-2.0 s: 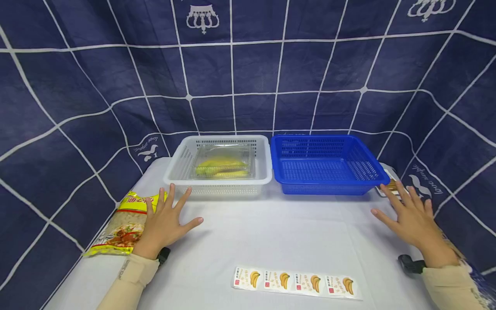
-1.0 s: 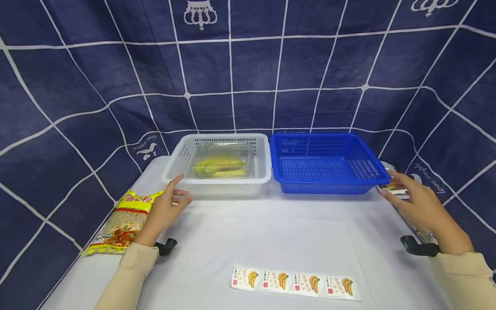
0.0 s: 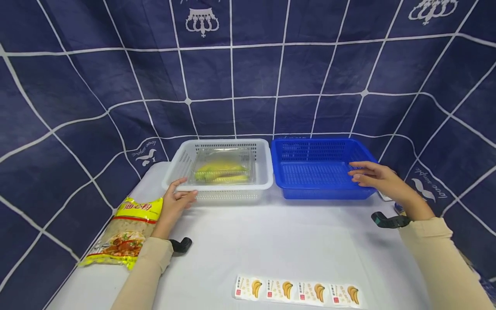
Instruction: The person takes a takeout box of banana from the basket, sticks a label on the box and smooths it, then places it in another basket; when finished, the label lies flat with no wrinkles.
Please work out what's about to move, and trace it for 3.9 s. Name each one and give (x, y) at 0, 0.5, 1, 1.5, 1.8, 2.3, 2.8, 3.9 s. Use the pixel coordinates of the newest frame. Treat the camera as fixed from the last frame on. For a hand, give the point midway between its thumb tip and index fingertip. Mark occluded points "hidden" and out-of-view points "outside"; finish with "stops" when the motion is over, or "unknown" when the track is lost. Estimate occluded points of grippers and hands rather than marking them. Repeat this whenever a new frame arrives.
right hand: (354, 172) (330, 166) (307, 162) (287, 158) (279, 156) (265, 153) (254, 149) (241, 153)

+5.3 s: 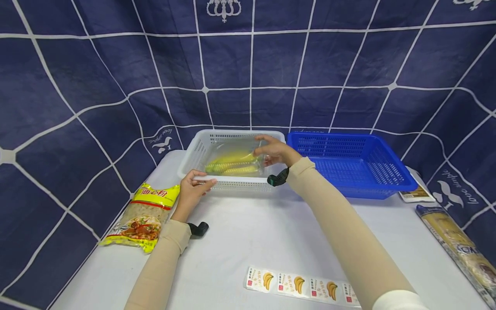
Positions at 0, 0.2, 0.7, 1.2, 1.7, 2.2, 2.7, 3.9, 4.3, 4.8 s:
clear plastic box of bananas: (236, 158) (237, 154) (242, 149) (251, 150) (265, 161) (277, 175) (293, 194) (315, 219) stops
right hand: (251, 146) (255, 144) (267, 138) (281, 140) (297, 154) (310, 168) (329, 189) (348, 214) (349, 212) (349, 207)

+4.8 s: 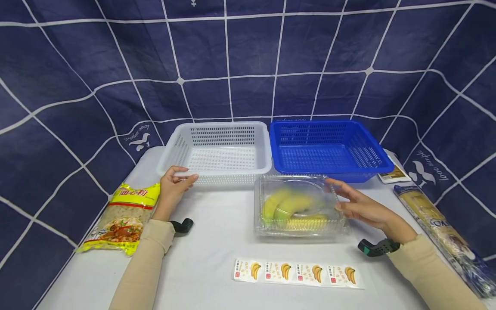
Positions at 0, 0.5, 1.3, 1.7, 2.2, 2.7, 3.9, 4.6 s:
banana sticker label: (249, 270) (249, 270) (249, 270) (249, 270) (249, 270) (249, 270) (256, 262) (263, 262)
left hand: (186, 174) (187, 172) (214, 213) (226, 254) (226, 277) (229, 278) (250, 269) (232, 270)
right hand: (330, 194) (341, 190) (320, 213) (298, 247) (275, 273) (260, 274) (253, 276) (266, 269)

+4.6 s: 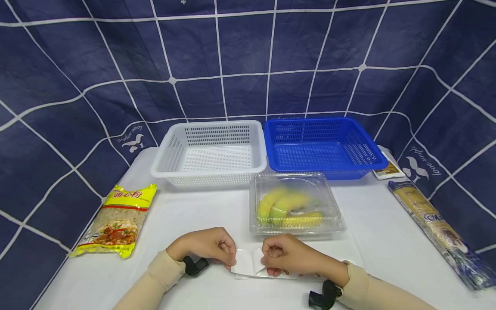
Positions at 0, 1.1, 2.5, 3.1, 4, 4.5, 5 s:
banana sticker label: (260, 262) (267, 244) (301, 181) (302, 181) (294, 193) stops
left hand: (228, 270) (232, 220) (249, 184) (252, 187) (258, 194) stops
right hand: (262, 268) (278, 244) (302, 184) (303, 184) (296, 188) (295, 187) (294, 191)

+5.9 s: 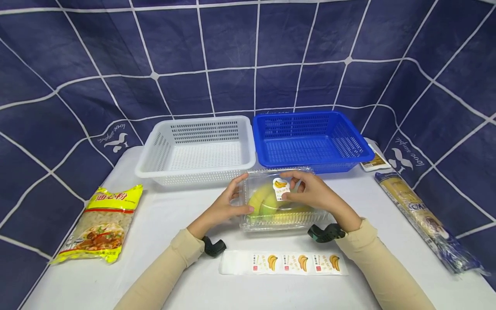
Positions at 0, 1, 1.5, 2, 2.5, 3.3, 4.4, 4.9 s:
clear plastic box of bananas: (284, 200) (284, 200) (284, 200) (284, 200) (285, 203) (289, 199) (312, 141) (318, 129)
banana sticker label: (281, 189) (282, 190) (282, 190) (282, 190) (282, 193) (288, 186) (307, 124) (314, 114)
left hand: (247, 191) (248, 194) (247, 196) (246, 197) (246, 200) (246, 194) (265, 128) (279, 117)
right hand: (280, 189) (336, 154) (371, 144) (380, 151) (368, 153) stops

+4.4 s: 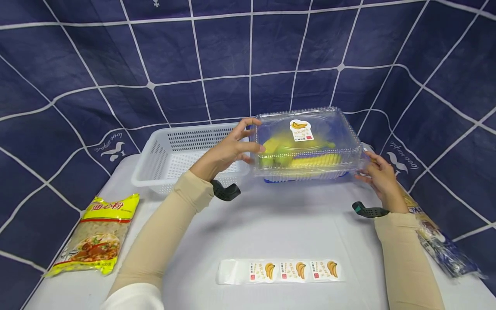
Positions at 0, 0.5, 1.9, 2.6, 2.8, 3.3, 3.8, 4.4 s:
clear plastic box of bananas: (305, 146) (312, 134) (311, 145) (305, 148) stops
banana sticker label: (301, 130) (307, 120) (308, 132) (306, 138) (304, 136) (304, 135) (301, 138) (300, 139)
left hand: (260, 134) (273, 123) (284, 131) (284, 134) (283, 133) (278, 130) (276, 134) (276, 136)

